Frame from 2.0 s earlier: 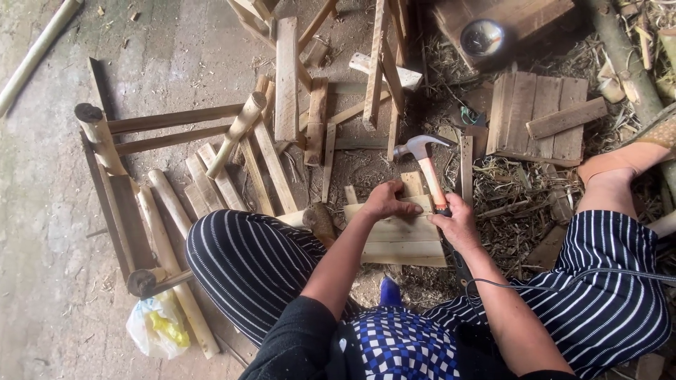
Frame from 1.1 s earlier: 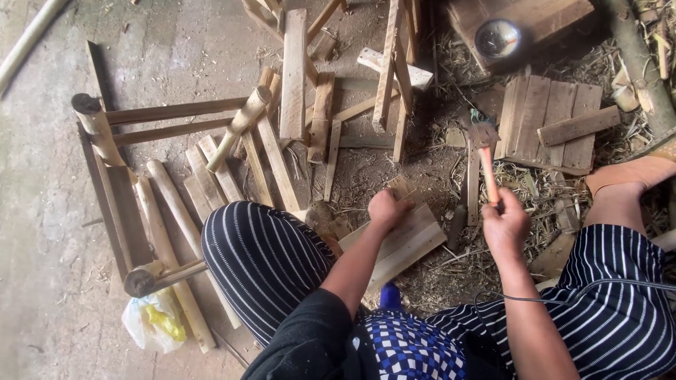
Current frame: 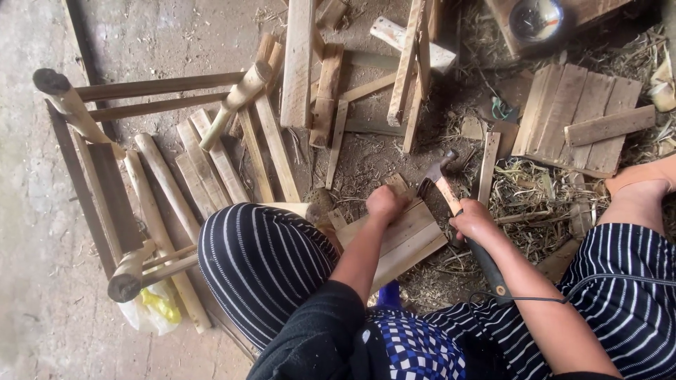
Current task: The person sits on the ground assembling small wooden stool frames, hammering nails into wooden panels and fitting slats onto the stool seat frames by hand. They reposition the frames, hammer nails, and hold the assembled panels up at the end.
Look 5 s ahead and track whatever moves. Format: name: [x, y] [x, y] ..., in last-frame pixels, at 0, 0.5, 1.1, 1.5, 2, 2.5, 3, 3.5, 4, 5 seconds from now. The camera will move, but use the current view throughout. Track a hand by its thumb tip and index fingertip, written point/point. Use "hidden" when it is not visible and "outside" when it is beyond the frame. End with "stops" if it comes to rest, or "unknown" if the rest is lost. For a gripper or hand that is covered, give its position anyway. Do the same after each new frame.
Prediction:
right hand: [452, 224]/[455, 221] [457, 224]/[459, 217] [462, 218]/[465, 208] [461, 222]/[463, 215] [472, 224]/[468, 216] [472, 221]/[466, 213] [467, 222]/[461, 217] [454, 227]/[456, 218] [451, 226]/[454, 220] [451, 221]/[454, 216]

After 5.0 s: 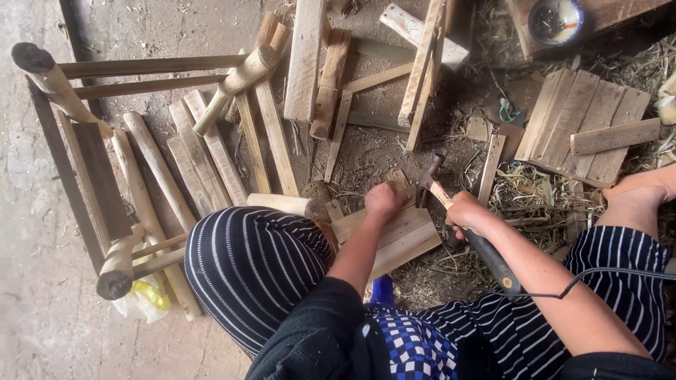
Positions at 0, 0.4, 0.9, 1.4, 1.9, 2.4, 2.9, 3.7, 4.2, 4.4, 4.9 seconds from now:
claw hammer with black grip: [459, 218] [469, 213] [467, 197] [480, 189] [469, 227] [459, 223] [466, 231] [455, 220] [479, 230] [488, 237] [480, 240]
small slatted wooden seat panel: [387, 231] [386, 232] [383, 230] [385, 230] [384, 231] [387, 231] [385, 231] [384, 227] [386, 225] [391, 224] [456, 212]
left hand: [407, 199]/[395, 196] [407, 199]/[395, 197] [407, 200]/[394, 196] [407, 199]/[394, 195] [407, 201]/[392, 195] [406, 204]/[395, 195] [405, 202]/[394, 195] [406, 201]/[393, 192] [409, 202]/[397, 192] [417, 213]/[409, 202] [437, 226]/[449, 209]
right hand: [449, 222]/[451, 216] [460, 218]/[459, 213] [471, 207]/[460, 203] [476, 192]/[461, 186] [456, 217]/[458, 215] [447, 223]/[455, 220] [454, 227]/[456, 224] [445, 223]/[451, 221] [466, 222]/[467, 220] [474, 225]/[479, 218] [478, 203]/[473, 207]

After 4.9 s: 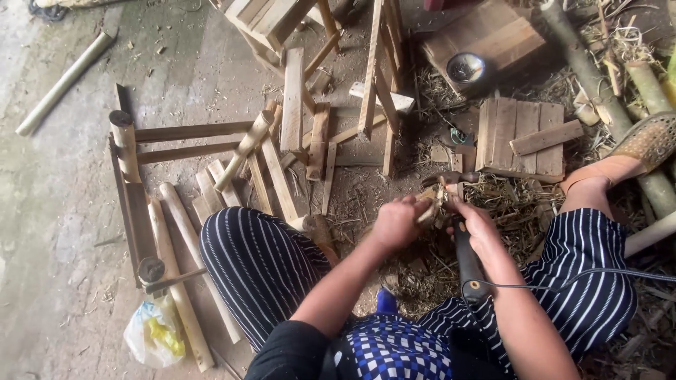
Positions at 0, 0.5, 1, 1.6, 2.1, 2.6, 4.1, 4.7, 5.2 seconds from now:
claw hammer with black grip: [463, 230] [459, 226] [461, 226] [461, 223] [468, 228] [465, 232] [463, 205] [444, 206] [420, 213]
small slatted wooden seat panel: [435, 206] [409, 223] [409, 220] [410, 221] [416, 224] [414, 229] [358, 210] [350, 192] [350, 194]
left hand: [420, 217]/[427, 201] [428, 232]/[439, 209] [429, 245]/[435, 204] [426, 245]/[429, 209] [427, 232]/[420, 257] [416, 231]/[427, 253] [370, 217]/[371, 221] [360, 198]/[356, 209] [380, 212]/[362, 221]
right hand: [452, 196]/[451, 204] [439, 205]/[445, 204] [435, 213]/[442, 213] [435, 215]/[445, 224] [442, 214]/[448, 219] [441, 216]/[450, 218] [454, 200]/[457, 218] [436, 205]/[440, 222] [410, 211]/[419, 220]

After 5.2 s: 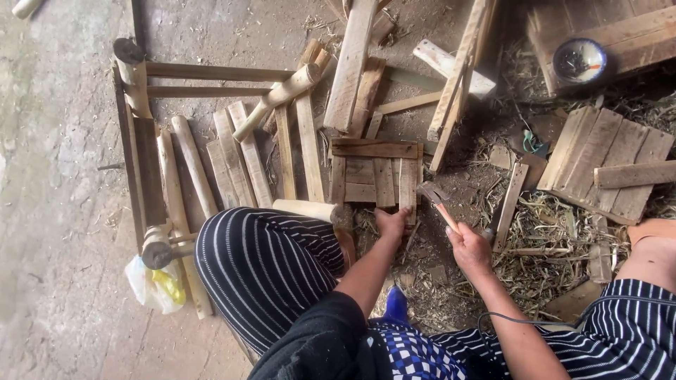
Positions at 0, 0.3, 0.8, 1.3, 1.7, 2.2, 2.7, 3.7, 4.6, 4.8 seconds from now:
claw hammer with black grip: [457, 232] [454, 235] [455, 236] [456, 234] [455, 231] [455, 230] [454, 230] [455, 236] [497, 235] [481, 241]
small slatted wooden seat panel: [375, 177] [373, 177] [376, 176] [376, 177] [374, 177] [376, 177] [372, 176] [374, 177] [377, 183] [380, 197]
left hand: [404, 206]/[381, 209] [401, 208]/[386, 213] [403, 212]/[390, 219] [400, 211]/[388, 213] [404, 204]/[394, 210] [406, 202]/[400, 212] [405, 200]/[399, 209] [413, 197]/[405, 205] [413, 194]/[402, 201] [419, 205]/[407, 212]
right hand: [447, 227]/[454, 237] [443, 230]/[449, 235] [442, 228]/[446, 229] [441, 229]/[447, 226] [441, 227]/[448, 233] [440, 226]/[446, 220] [438, 227]/[444, 220] [452, 233]/[452, 252] [487, 236]/[495, 232] [475, 244]/[481, 232]

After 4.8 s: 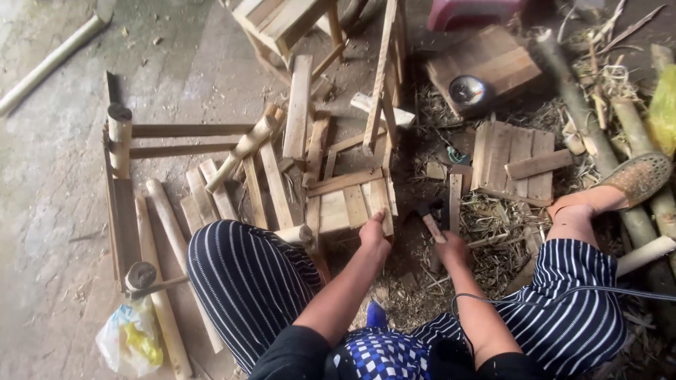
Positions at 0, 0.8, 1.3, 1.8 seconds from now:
claw hammer with black grip: [441, 241] [438, 318] stops
small slatted wooden seat panel: [351, 205] [416, 242] [437, 281] [461, 286]
left hand: [383, 205]/[375, 217] [421, 264]/[420, 276] [428, 302]/[424, 317] [444, 307]/[445, 315]
right hand: [437, 243]/[440, 233] [463, 275]/[462, 260] [468, 321]/[466, 311] [489, 331]/[478, 324]

